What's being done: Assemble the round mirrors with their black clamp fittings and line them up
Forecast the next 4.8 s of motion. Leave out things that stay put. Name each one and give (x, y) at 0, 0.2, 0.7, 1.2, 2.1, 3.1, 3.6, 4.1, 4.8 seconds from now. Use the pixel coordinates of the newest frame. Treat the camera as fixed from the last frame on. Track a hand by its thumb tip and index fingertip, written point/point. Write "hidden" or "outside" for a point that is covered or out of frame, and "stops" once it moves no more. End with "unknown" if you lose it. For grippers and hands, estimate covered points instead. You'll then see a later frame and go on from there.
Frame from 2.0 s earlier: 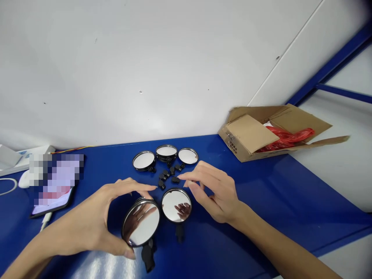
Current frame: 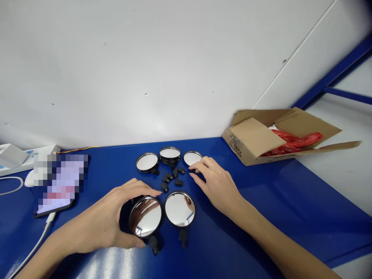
round mirror with black rim: (193, 158) (193, 158) (193, 158) (193, 158) (196, 158) (140, 203) (132, 197) (137, 200) (140, 209)
small black clamp fitting: hidden hidden hidden hidden hidden hidden (182, 171) (179, 185) (169, 202)
left hand: (141, 244)/(159, 194) (140, 241)/(160, 195) (142, 243)/(162, 194) (140, 238)/(162, 205) (146, 220)/(156, 189) (148, 202)/(155, 178) (149, 196)/(139, 174) (153, 200)/(143, 178) (154, 206)/(152, 189)
right hand: (194, 172)/(191, 171) (194, 171)/(195, 176) (194, 173)/(195, 167) (195, 173)/(199, 170) (206, 166)/(207, 169) (180, 195)/(180, 191) (185, 175)/(181, 169) (180, 187)/(176, 182) (177, 203)/(168, 198)

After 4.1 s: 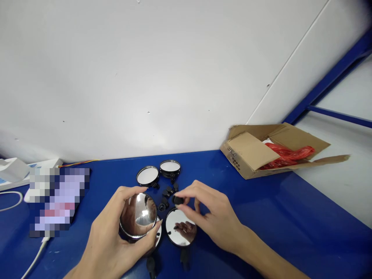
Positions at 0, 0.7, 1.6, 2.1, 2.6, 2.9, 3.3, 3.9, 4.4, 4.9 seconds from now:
round mirror with black rim: (138, 215) (142, 225) (148, 224) (156, 196) (168, 214) (180, 211) (214, 221) (210, 223) hidden hidden
small black clamp fitting: (178, 200) (170, 218) (176, 220) (171, 217) (175, 248) (183, 244) (217, 251) (214, 252) hidden hidden
left hand: (153, 216)/(143, 192) (154, 223)/(152, 204) (164, 226)/(150, 193) (149, 199)/(146, 182) (157, 211)/(160, 192) (152, 201)/(156, 194) (143, 195)/(145, 191) (146, 200)/(146, 203) (145, 199)/(145, 201) (151, 206)/(148, 216)
right hand: (180, 202)/(176, 197) (177, 219)/(168, 213) (173, 219)/(172, 216) (171, 229)/(174, 209) (170, 268)/(161, 207) (176, 259)/(175, 198) (211, 253)/(206, 206) (208, 254)/(201, 207) outside/(183, 214) (188, 260)/(179, 211)

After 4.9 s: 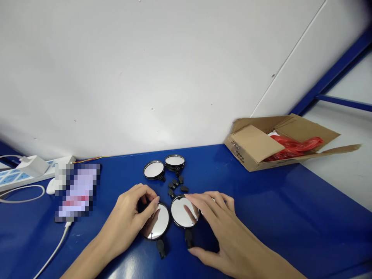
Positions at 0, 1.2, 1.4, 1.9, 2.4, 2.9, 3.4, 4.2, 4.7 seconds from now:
round mirror with black rim: (153, 169) (153, 169) (153, 169) (153, 169) (153, 169) (154, 167) (156, 165) (180, 190) (156, 192)
small black clamp fitting: hidden (227, 228) (228, 228) (227, 229) (220, 234) stops
small black clamp fitting: (184, 189) (184, 189) (184, 189) (184, 189) (185, 185) (191, 181) (192, 176) (202, 193) (201, 192)
left hand: (160, 195)/(157, 205) (157, 194)/(154, 209) (156, 194)/(154, 208) (156, 194)/(153, 207) (152, 188)/(154, 184) (154, 196)/(158, 178) (149, 191)/(155, 169) (160, 210)/(163, 187) (159, 192)/(154, 196)
right hand: (195, 244)/(185, 201) (208, 218)/(202, 194) (208, 217)/(202, 194) (211, 217)/(201, 193) (183, 185)/(187, 186) (186, 182)/(190, 186) (191, 177)/(194, 180) (186, 195)/(194, 206) (196, 195)/(193, 197)

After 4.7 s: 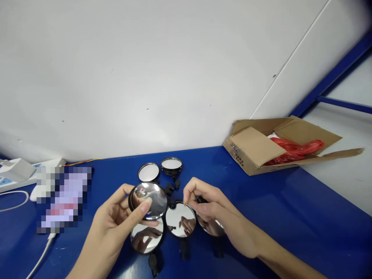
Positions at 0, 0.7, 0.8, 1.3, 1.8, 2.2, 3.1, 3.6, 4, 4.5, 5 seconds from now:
round mirror with black rim: (148, 201) (146, 213) (148, 214) (148, 218) (146, 218) (155, 236) (151, 229) (151, 230) (148, 215) (158, 196) (159, 201)
small black clamp fitting: (198, 201) (190, 207) (190, 208) (184, 204) (182, 206) (181, 216) (182, 212) (180, 215) (176, 212) (180, 209) (174, 229)
left hand: (152, 201)/(147, 205) (168, 212)/(161, 207) (169, 213)/(162, 213) (172, 216)/(166, 211) (166, 218)/(165, 210) (160, 235)/(174, 223) (164, 226)/(172, 223) (165, 224)/(170, 218) (164, 207)/(155, 192) (151, 201)/(152, 186) (148, 200)/(150, 181)
right hand: (193, 204)/(189, 206) (184, 198)/(179, 209) (184, 197)/(179, 211) (179, 211)/(179, 204) (179, 212)/(176, 205) (178, 219)/(168, 212) (180, 217)/(170, 209) (176, 221)/(168, 212) (176, 219)/(171, 208) (178, 218)/(178, 206) (174, 249)/(178, 210)

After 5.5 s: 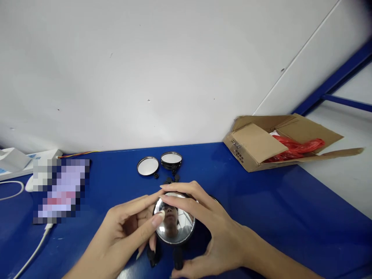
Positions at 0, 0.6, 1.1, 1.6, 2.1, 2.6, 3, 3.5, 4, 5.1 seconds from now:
round mirror with black rim: (174, 218) (187, 195) (216, 215) (210, 213) stops
round mirror with black rim: (171, 158) (171, 158) (171, 158) (171, 158) (171, 158) (171, 158) (172, 159) (170, 159) (161, 154) (135, 184)
small black clamp fitting: (178, 258) (191, 226) (219, 243) (216, 239) stops
left hand: (167, 210)/(169, 192) (148, 189)/(152, 179) (138, 184)/(142, 174) (137, 180)/(139, 173) (139, 182)/(140, 174) (141, 183)/(141, 173) (142, 187)/(140, 173) (146, 190)/(142, 175) (135, 180)/(141, 171) (134, 177)/(140, 175)
right hand: (173, 278)/(162, 199) (185, 239)/(178, 179) (214, 251)/(206, 196) (210, 249)/(200, 199) (215, 246)/(202, 194) (191, 167)/(186, 163) (166, 162)/(175, 158) (174, 163)/(174, 164) (170, 168)/(171, 179) (182, 178)/(174, 178)

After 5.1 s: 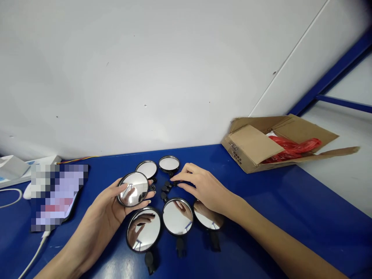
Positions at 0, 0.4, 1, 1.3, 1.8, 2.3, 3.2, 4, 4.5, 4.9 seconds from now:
round mirror with black rim: (133, 189) (132, 192) (135, 201) (135, 204) (135, 206) (138, 210) (145, 191) (145, 219) (142, 230) (144, 227)
small black clamp fitting: (174, 182) (182, 180) (170, 190) (164, 195) (163, 198) (165, 202) (167, 199) (161, 245) (151, 262) (153, 257)
left hand: (131, 182)/(138, 179) (147, 189)/(144, 184) (153, 200)/(142, 203) (155, 204)/(143, 213) (154, 207)/(146, 211) (159, 211)/(148, 215) (154, 205)/(138, 173) (148, 235)/(145, 181) (134, 245)/(147, 184) (135, 242)/(147, 187)
right hand: (181, 182)/(172, 182) (183, 182)/(182, 181) (169, 196)/(167, 185) (166, 199)/(168, 196) (162, 202)/(169, 200) (160, 207)/(165, 204) (163, 206)/(166, 200) (155, 240)/(159, 232) (168, 204)/(165, 209) (172, 194)/(165, 187)

